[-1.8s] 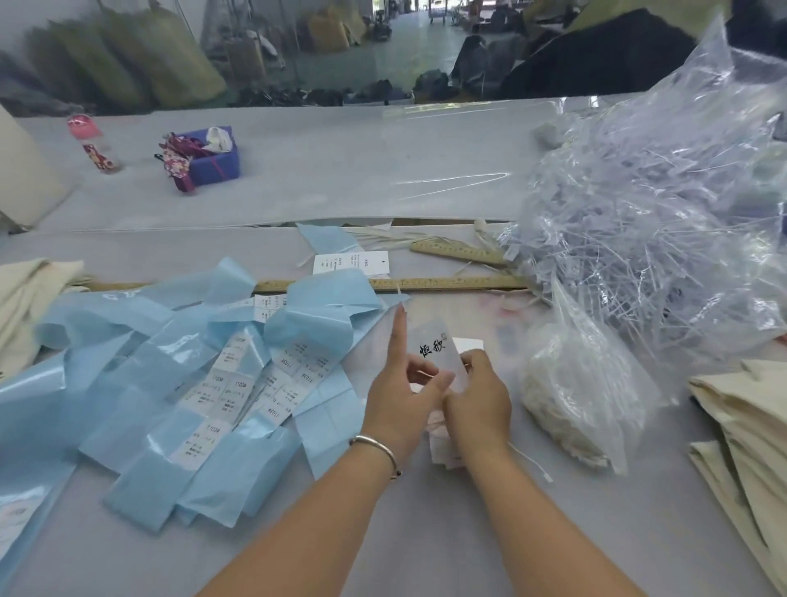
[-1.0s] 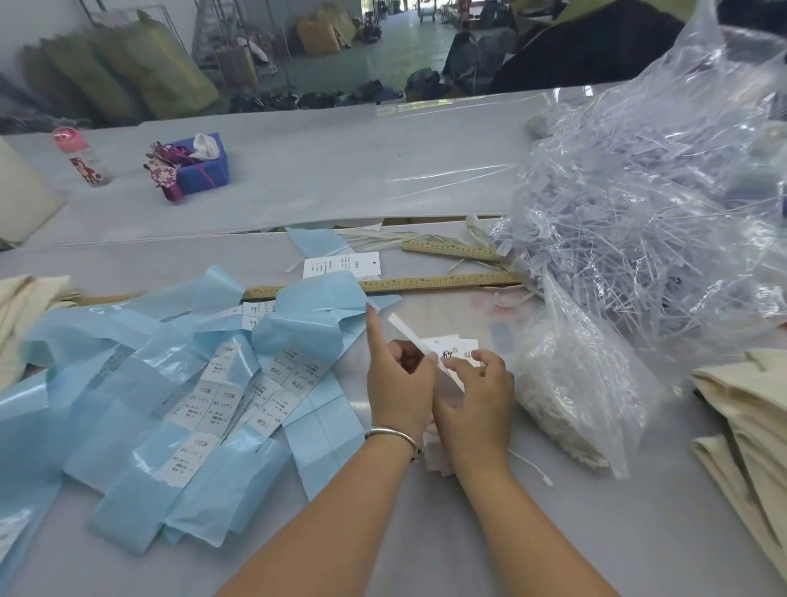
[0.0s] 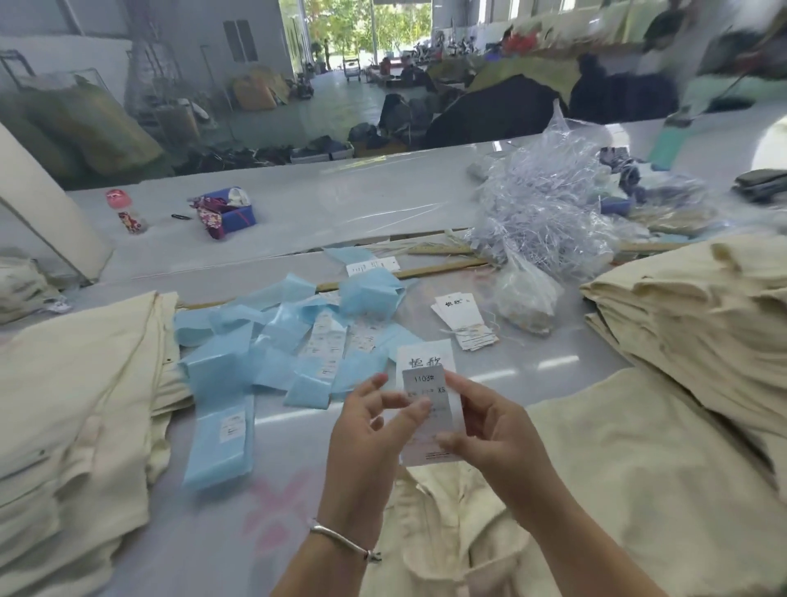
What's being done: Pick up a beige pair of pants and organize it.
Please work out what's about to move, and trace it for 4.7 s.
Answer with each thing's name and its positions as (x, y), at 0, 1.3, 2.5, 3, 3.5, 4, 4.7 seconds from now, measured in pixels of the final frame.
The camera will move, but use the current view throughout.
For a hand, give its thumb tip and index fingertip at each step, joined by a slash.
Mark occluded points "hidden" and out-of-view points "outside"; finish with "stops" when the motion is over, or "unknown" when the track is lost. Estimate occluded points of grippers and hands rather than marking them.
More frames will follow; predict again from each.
white hang tag: (429, 401) (401, 451) (443, 435) (424, 422) (410, 435) (379, 454) (385, 506)
small printed sticker: (425, 396) (386, 483) (451, 417) (435, 393) (419, 409) (377, 448) (364, 526)
thin tag string: hidden hidden (463, 319) (449, 327) (456, 293) (434, 320) (360, 432)
left hand: (429, 402)/(421, 404) (384, 504)/(323, 411) (452, 382)/(442, 409) (431, 382)/(430, 379) (414, 386)/(417, 385) (375, 426)/(375, 412) (368, 465)/(364, 428)
right hand: (434, 443)/(439, 372) (379, 555)/(410, 443) (490, 373)/(486, 360) (453, 328)/(453, 329) (458, 297)/(464, 296) (434, 324)/(436, 326) (365, 432)/(364, 434)

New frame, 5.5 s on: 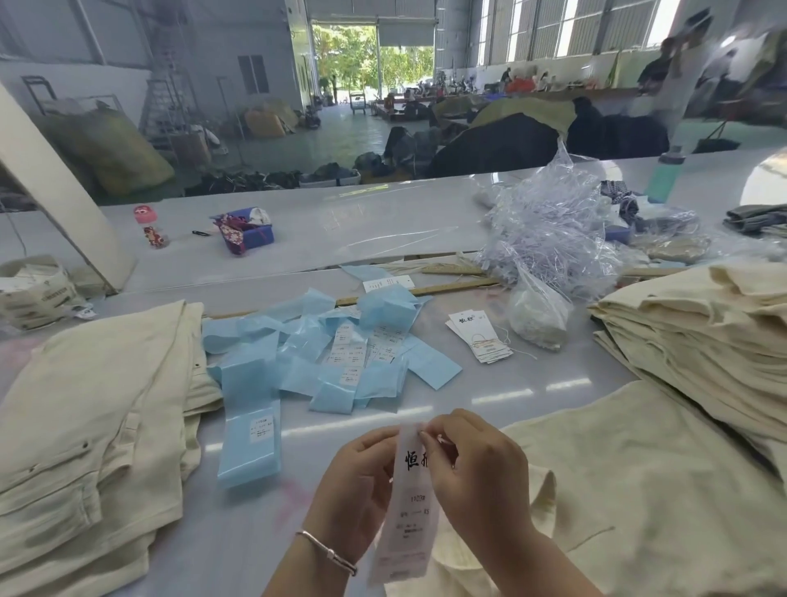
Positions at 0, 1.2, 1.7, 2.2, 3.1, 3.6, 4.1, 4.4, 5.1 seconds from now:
white hang tag: (408, 505) (555, 447) (560, 457) (565, 467) (565, 467) (558, 465) (534, 447) (535, 469) (507, 467)
small printed sticker: (412, 515) (588, 449) hidden hidden hidden hidden hidden hidden hidden
thin tag string: (421, 431) (578, 375) (609, 344) (460, 471) (465, 452) (446, 430) (491, 449) (503, 451) (510, 448)
left hand: (417, 438)/(434, 437) (543, 469)/(528, 450) (507, 454)/(474, 419) (447, 466)/(456, 462) (460, 456)/(458, 449) (436, 423)/(436, 426) (466, 441)/(471, 425) (484, 456)/(496, 454) (491, 448)/(504, 458)
right hand: (430, 437)/(432, 443) (573, 372)/(570, 372) (617, 341)/(613, 342) (459, 469)/(457, 472) (457, 457)/(453, 452) (520, 459)/(503, 427) (532, 477)/(528, 470) (499, 481)/(494, 476) (506, 452)/(514, 454)

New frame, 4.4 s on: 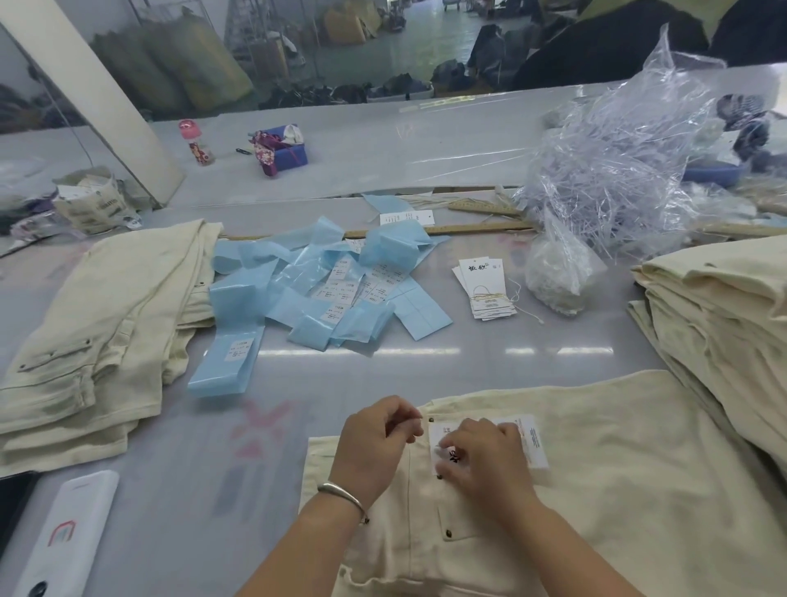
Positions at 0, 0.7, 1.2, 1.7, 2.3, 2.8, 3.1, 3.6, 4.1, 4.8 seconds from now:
beige pants: (547, 486) (547, 486) (547, 486) (547, 486) (547, 486) (524, 540) (488, 508) outside outside outside
white hang tag: (489, 443) (443, 438) (445, 443) (435, 435) (465, 438) (440, 493) (394, 473) outside hidden hidden
small printed sticker: hidden hidden hidden hidden hidden (450, 490) (406, 464) hidden hidden hidden
left hand: (413, 424)/(420, 425) (421, 417)/(425, 431) (422, 417)/(423, 431) (428, 417)/(413, 401) (477, 404)/(465, 383) (514, 469)/(506, 483) (457, 417)/(460, 441) outside outside outside
right hand: (432, 450)/(433, 442) (433, 425)/(437, 430) (432, 424)/(434, 428) (425, 421)/(430, 428) (590, 498)/(589, 513) (569, 575)/(625, 590) (534, 555)/(566, 507) unknown

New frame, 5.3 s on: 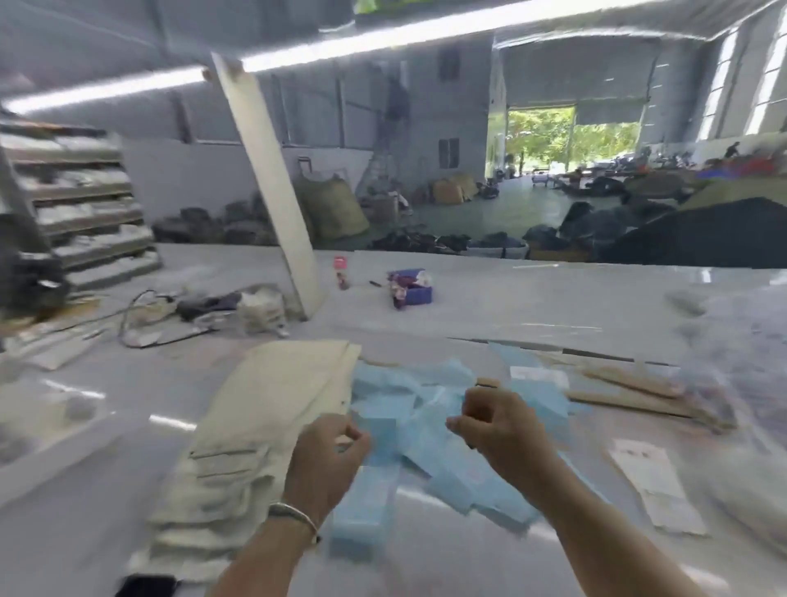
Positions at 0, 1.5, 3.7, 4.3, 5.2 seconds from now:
beige pants: (264, 425) (236, 412) outside outside hidden
left hand: (375, 434)/(367, 449) (216, 410)/(209, 438) (353, 45)/(388, 48) (528, 172)/(393, 189) outside
right hand: (453, 428)/(477, 436) (294, 382)/(280, 394) outside unknown

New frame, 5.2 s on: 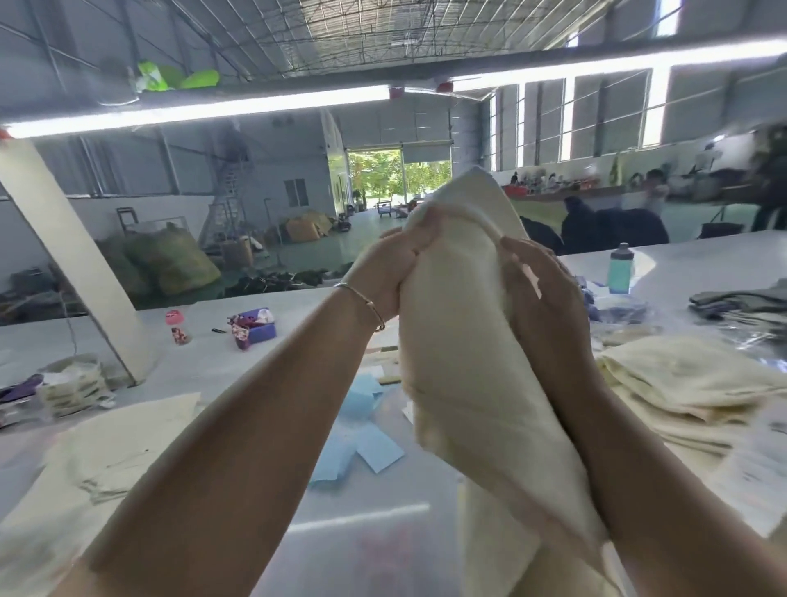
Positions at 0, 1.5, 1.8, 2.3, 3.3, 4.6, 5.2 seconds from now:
beige pants: (492, 382) outside outside outside outside stops
small printed sticker: hidden hidden hidden hidden (303, 440) (296, 422) (297, 421)
left hand: (440, 220)/(457, 235) outside/(383, 595) (433, 532)/(427, 553) (455, 530)/(466, 525) (336, 511)/(347, 507) (318, 456)/(293, 450) (295, 429)/(302, 428)
right hand: (515, 261)/(502, 236) (498, 544)/(518, 532) (440, 577)/(438, 556) (475, 536)/(459, 490) (392, 479)/(379, 477) (303, 434)/(316, 408) (304, 434)/(304, 422)

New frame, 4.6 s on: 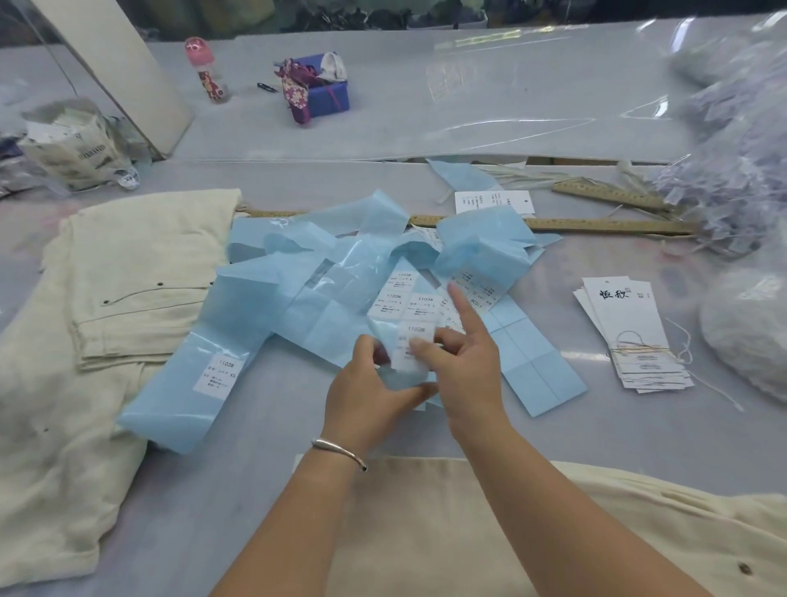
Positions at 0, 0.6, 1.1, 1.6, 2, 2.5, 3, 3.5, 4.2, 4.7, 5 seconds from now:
small printed sticker: (414, 345) (421, 353) (422, 350) (581, 391) (645, 370) (667, 317) (649, 313) (635, 277) hidden hidden hidden
bundle of white hang tags: (633, 335) (633, 335) (633, 335) (633, 335) (627, 328) (612, 362) (621, 361) (627, 364) (655, 378) (661, 375) (659, 391)
white hang tag: (633, 330) (633, 330) (633, 330) (633, 330) (624, 323) (593, 352) (592, 345) (601, 346) (610, 337) (625, 339) (632, 307)
left hand: (440, 383)/(390, 355) (400, 325)/(411, 323) (391, 315)/(398, 320) (519, 358)/(509, 347) (578, 358)/(578, 365) (595, 346)/(602, 326) (580, 343)/(586, 318) (619, 353)/(589, 280) (660, 333)/(585, 278) (641, 335)/(587, 275) (668, 308)/(604, 244)
right hand: (414, 338)/(442, 287) (417, 341)/(419, 320) (431, 356)/(432, 355) (564, 358)/(562, 357) (638, 340)/(676, 306) (616, 382)/(639, 353) (602, 356)/(630, 345) (599, 361)/(642, 332) (639, 355)/(663, 354) (647, 353)/(665, 335) (683, 334)/(685, 325)

